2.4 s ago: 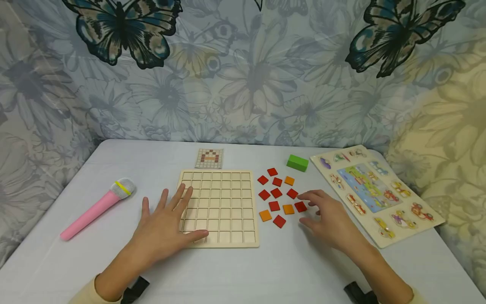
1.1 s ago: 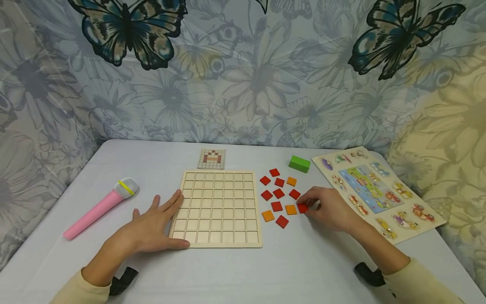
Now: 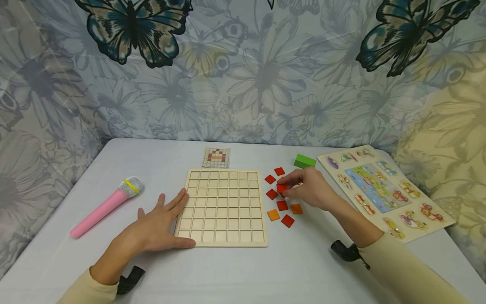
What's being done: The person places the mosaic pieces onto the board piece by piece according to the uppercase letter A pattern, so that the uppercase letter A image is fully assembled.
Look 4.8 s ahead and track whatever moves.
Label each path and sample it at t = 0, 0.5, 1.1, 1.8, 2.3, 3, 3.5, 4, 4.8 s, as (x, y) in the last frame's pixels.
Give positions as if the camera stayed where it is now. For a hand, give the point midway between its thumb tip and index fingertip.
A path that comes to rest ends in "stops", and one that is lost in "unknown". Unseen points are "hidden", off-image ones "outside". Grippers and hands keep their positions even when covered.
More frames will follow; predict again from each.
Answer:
red square mosaic tile: (282, 188) (261, 180) (241, 176) (227, 174) stops
right hand: (288, 190) (267, 182) (247, 177) (234, 175) (231, 175) (230, 176) (230, 176) (235, 171) (262, 172)

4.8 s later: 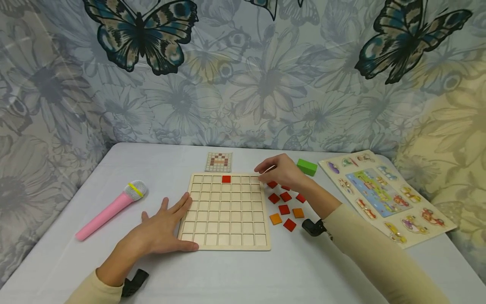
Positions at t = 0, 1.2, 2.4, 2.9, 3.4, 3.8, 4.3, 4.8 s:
red square mosaic tile: (272, 184) (272, 183) (269, 182) (261, 182) (248, 184) (241, 185) (237, 186) (236, 187)
right hand: (264, 175) (279, 185) (275, 183) (266, 185) (253, 185) (247, 187) (244, 188) (243, 189)

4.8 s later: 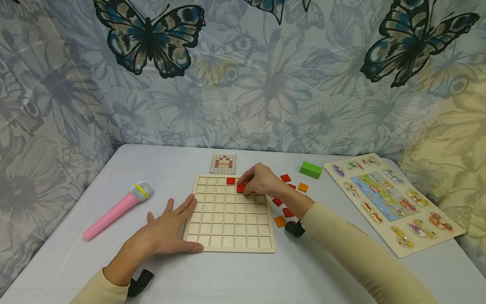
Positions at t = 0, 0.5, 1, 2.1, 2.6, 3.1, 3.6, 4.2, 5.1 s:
right hand: (247, 191) (247, 191) (246, 192) (253, 184) (273, 178) (292, 178) (294, 178) (292, 180) (289, 178)

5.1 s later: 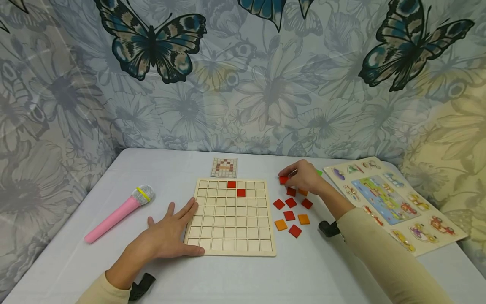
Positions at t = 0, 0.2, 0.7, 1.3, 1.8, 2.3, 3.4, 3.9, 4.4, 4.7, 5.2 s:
red square mosaic tile: (283, 180) (282, 180) (271, 180) (254, 183) (240, 185) (229, 188) (221, 192) stops
right hand: (289, 181) (287, 181) (276, 182) (259, 185) (248, 188) (235, 191) (229, 193) (228, 194) (228, 194) (228, 194) (231, 190)

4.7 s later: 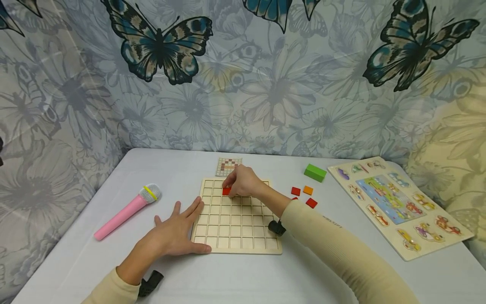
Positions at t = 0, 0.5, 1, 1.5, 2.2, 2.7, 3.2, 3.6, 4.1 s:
right hand: (233, 194) (236, 189) (250, 186) (269, 186) (296, 189) (303, 192) (302, 192) (302, 191) (299, 191)

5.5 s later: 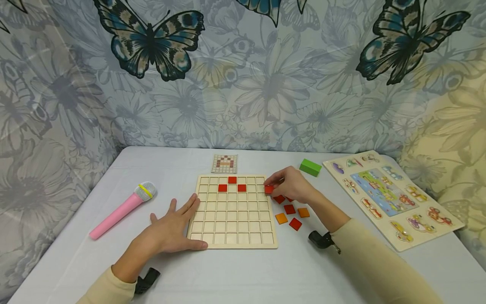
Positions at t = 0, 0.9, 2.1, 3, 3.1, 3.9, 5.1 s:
red square mosaic tile: (269, 189) (257, 193) (252, 196) stops
right hand: (275, 191) (263, 195) (258, 198) (264, 190) (268, 189) (286, 199) (286, 197)

